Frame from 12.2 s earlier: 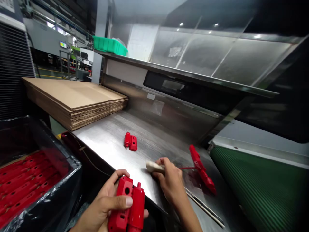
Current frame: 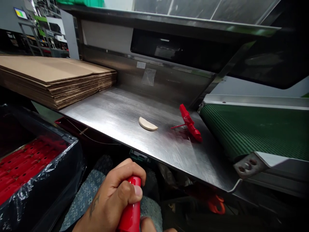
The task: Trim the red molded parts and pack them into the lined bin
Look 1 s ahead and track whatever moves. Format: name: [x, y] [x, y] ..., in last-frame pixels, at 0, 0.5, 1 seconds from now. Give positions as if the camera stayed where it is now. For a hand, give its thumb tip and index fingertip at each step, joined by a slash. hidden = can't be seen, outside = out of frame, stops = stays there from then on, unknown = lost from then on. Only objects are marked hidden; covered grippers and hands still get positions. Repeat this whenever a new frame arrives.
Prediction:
red molded part: [130, 208] [130, 204] [111, 185]
left hand: [141, 185]/[145, 190] [140, 184]/[145, 186] [121, 165]/[131, 166]

